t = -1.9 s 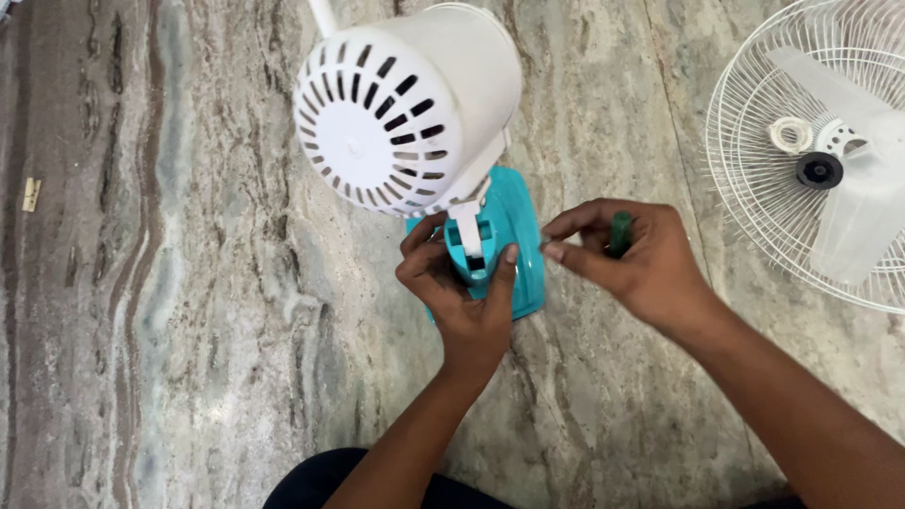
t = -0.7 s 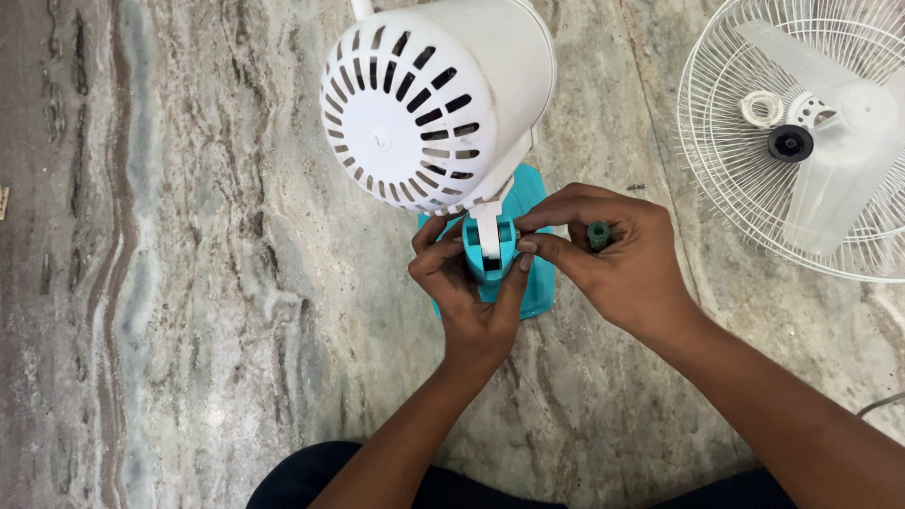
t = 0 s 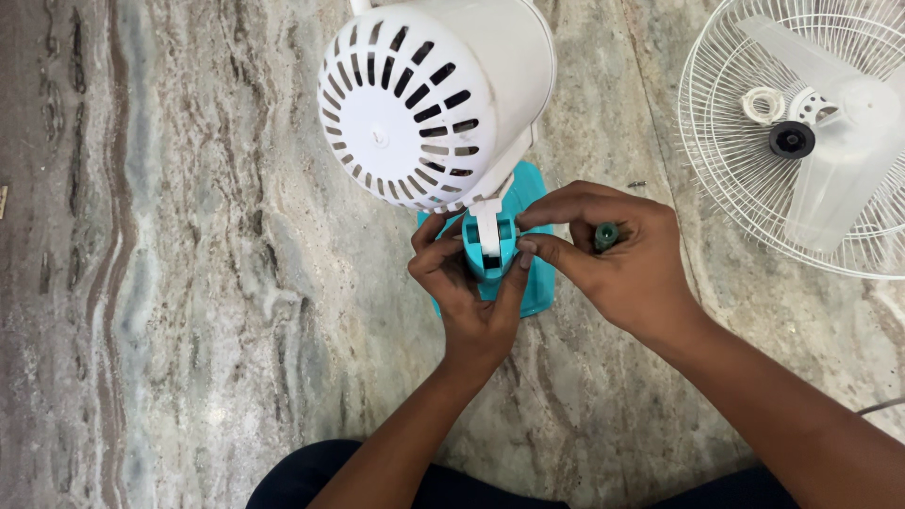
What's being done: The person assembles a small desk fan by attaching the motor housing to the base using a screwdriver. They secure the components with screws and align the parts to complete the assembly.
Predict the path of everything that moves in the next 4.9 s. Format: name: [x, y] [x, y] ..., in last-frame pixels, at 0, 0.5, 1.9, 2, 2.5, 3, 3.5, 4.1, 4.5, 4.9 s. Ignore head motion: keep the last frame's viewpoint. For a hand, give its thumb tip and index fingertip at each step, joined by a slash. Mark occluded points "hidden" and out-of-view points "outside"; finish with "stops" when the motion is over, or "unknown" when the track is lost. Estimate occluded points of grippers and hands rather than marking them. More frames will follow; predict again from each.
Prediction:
white and teal desk fan body: [467, 165] [465, 166] [465, 162] [467, 162] [465, 163] [483, 154] [485, 157] [489, 137] [492, 130] [497, 125]
green-handled screwdriver: [605, 236] [588, 253] [591, 243] [587, 249] [580, 249] [564, 267] [568, 273] [552, 247] [589, 210] [582, 256]
small metal screw: [518, 233] [516, 232] [517, 229] [519, 234] [515, 227] hidden hidden hidden [518, 207] [517, 208]
left hand: [520, 256]/[457, 239] [521, 257]/[458, 240] [522, 255]/[458, 237] [522, 255]/[458, 237] [521, 256]/[457, 238] [523, 256]/[467, 227] [524, 256]/[471, 232] [516, 237]/[463, 194] [515, 234]/[459, 190] [515, 234]/[465, 186]
right hand: [533, 248]/[525, 222] [529, 244]/[520, 223] [528, 244]/[526, 225] [526, 243]/[522, 227] [529, 236]/[523, 220] [530, 243]/[538, 233] [536, 246]/[542, 227] [526, 219]/[530, 202] [536, 203]/[534, 198] [520, 222]/[530, 201]

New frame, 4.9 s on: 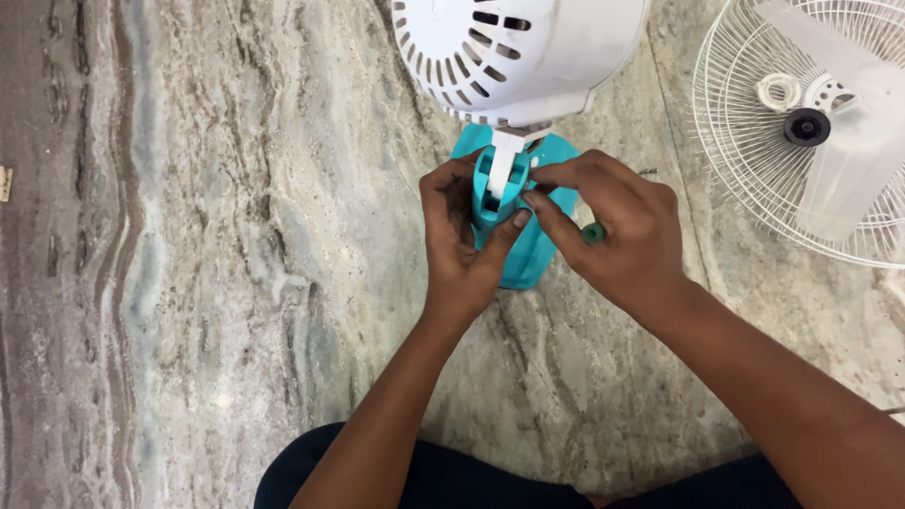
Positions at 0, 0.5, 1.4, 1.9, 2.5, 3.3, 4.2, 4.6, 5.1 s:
white and teal desk fan body: [506, 102] [519, 108] [528, 101] [515, 130] [465, 227] [450, 158] [442, 144] stops
green-handled screwdriver: [593, 233] [558, 231] [615, 203] [610, 197] [591, 211] [633, 151] [570, 180] [565, 179] [550, 188]
left hand: [523, 214]/[473, 164] [524, 221]/[482, 169] [522, 226]/[499, 152] [572, 238]/[521, 170] [552, 250]/[540, 204] [574, 204]/[532, 176] [557, 177]/[525, 188] [553, 179]/[527, 190] [548, 181]/[530, 181]
right hand: [530, 200]/[541, 178] [537, 206]/[549, 196] [540, 224]/[567, 166] [539, 221]/[557, 153] [542, 243]/[523, 178] [628, 142]/[613, 119] [571, 204]/[586, 171] [564, 204]/[579, 171] [549, 216]/[581, 189]

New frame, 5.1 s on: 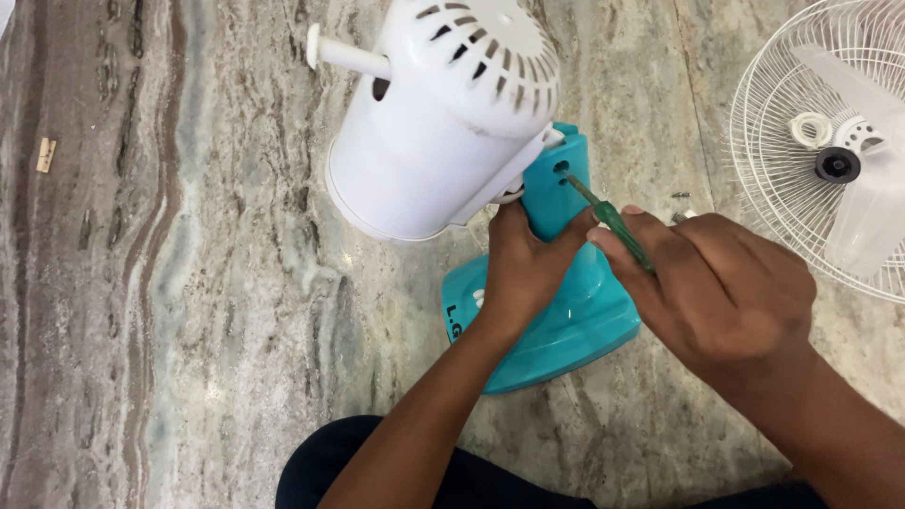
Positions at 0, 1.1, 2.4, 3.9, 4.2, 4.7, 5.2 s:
white and teal desk fan body: [492, 173] [488, 179] [496, 197] [482, 202] [488, 203] stops
green-handled screwdriver: [609, 218] [607, 216] [616, 219] [595, 215] [584, 202] [613, 221] [608, 219]
left hand: [593, 211]/[572, 210] [588, 217]/[566, 219] [603, 218]/[572, 234] [592, 215]/[559, 230] [590, 220]/[567, 227] [591, 218]/[566, 234] [597, 216]/[561, 194]
right hand: [605, 243]/[641, 221] [599, 236]/[619, 204] [603, 220]/[596, 230] [592, 226]/[583, 229] [594, 230]/[604, 203] [594, 234]/[599, 220] [597, 220]/[591, 229]

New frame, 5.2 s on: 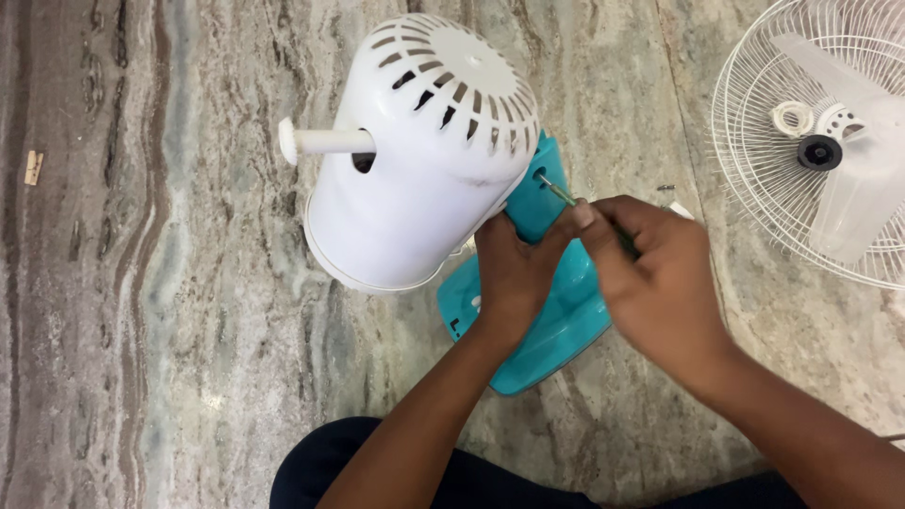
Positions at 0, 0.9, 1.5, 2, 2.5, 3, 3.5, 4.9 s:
white and teal desk fan body: [475, 202] [483, 201] [483, 199] [488, 193] [486, 191] [489, 191] [481, 170] [472, 215]
green-handled screwdriver: [591, 216] [579, 206] [580, 209] [578, 204] [603, 217] [601, 215] [551, 261] [592, 251]
left hand: [580, 213]/[545, 192] [587, 217]/[550, 212] [588, 214]/[548, 223] [583, 219]/[550, 218] [583, 219]/[553, 209] [596, 222]/[560, 224] [545, 264]/[541, 212] [598, 269]/[536, 221]
right hand: [579, 217]/[575, 227] [588, 215]/[569, 227] [584, 220]/[577, 221] [585, 227]/[598, 207] [591, 234]/[600, 202] [597, 221]/[593, 215] [569, 269]/[556, 296] [531, 264]/[545, 201]

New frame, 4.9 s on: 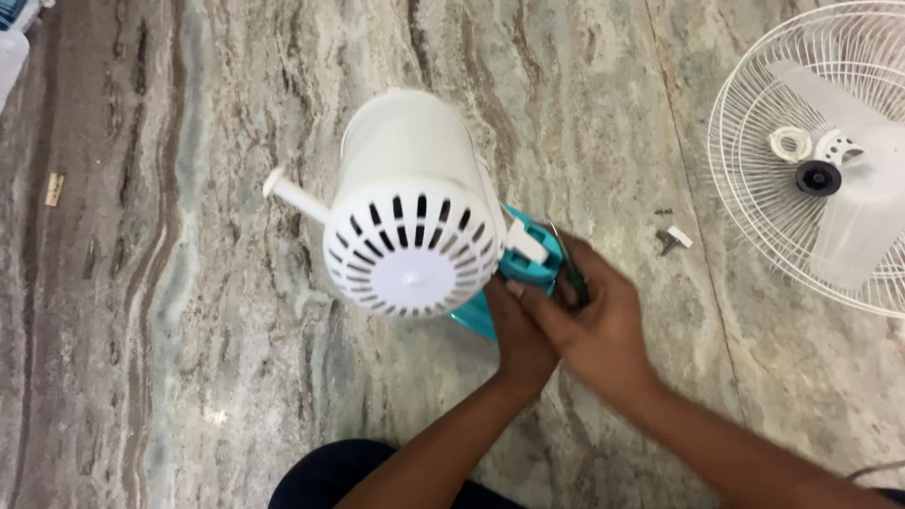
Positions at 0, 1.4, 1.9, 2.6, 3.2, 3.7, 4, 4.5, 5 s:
white and teal desk fan body: [460, 240] [490, 152] [496, 152] [507, 151] [472, 140] [510, 155] [523, 171] [458, 173] [494, 168]
green-handled screwdriver: [573, 274] [585, 245] [539, 210] [534, 205] [620, 217] [617, 202] [617, 190] [618, 170] [598, 206]
small metal screw: hidden [478, 195] [484, 192] [499, 194] [463, 191] hidden hidden hidden hidden
left hand: [582, 291]/[522, 245] [483, 213]/[440, 165] [490, 213]/[451, 165] [503, 219]/[463, 169] [476, 219]/[420, 176] [551, 251]/[506, 197] [564, 264]/[550, 219] [547, 206]/[506, 176] [585, 243]/[518, 193]
right hand: [515, 288]/[528, 226] [563, 249]/[567, 225] [568, 234]/[553, 210] [586, 241]/[554, 213] [605, 222]/[596, 190] [611, 208]/[596, 177] [611, 211]/[595, 184] [620, 197]/[621, 162] [610, 228]/[603, 195]

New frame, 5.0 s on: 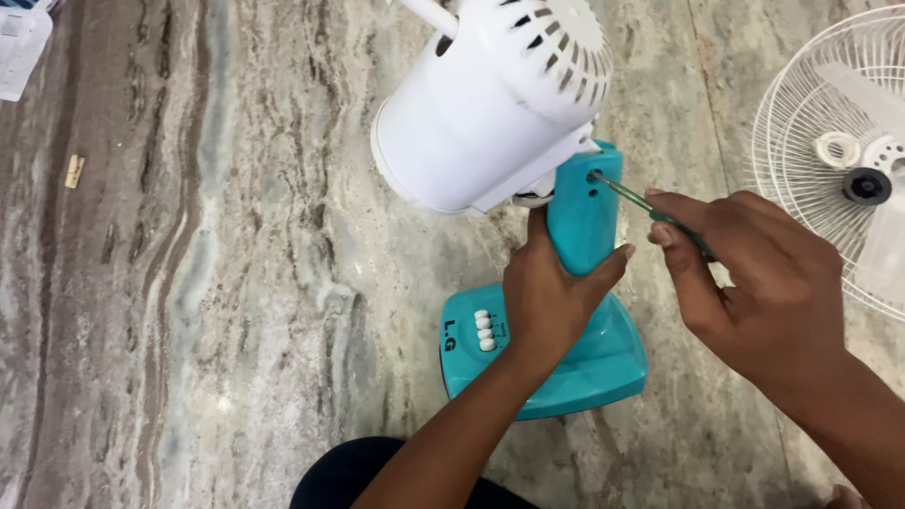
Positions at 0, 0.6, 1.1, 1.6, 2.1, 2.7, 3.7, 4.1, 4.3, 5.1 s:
white and teal desk fan body: [537, 170] [520, 162] [519, 164] [523, 167] [528, 167] [517, 165] stops
green-handled screwdriver: [655, 212] [637, 205] [633, 206] [630, 205] [606, 189] [609, 220] [595, 189] [590, 178] [611, 203] [619, 202]
left hand: [631, 251]/[560, 196] [625, 243]/[556, 199] [626, 241]/[555, 198] [629, 242]/[551, 194] [628, 245]/[543, 188] [615, 235]/[549, 191] [617, 233]/[549, 198] [625, 238]/[550, 205] [617, 236]/[548, 194] [623, 239]/[553, 199]
right hand: [667, 236]/[661, 201] [643, 231]/[641, 199] [638, 226]/[634, 194] [640, 226]/[636, 196] [649, 233]/[639, 193] [593, 227]/[611, 201] [608, 228]/[618, 212] [595, 179]/[583, 205] [599, 215]/[614, 203] [620, 223]/[634, 203]

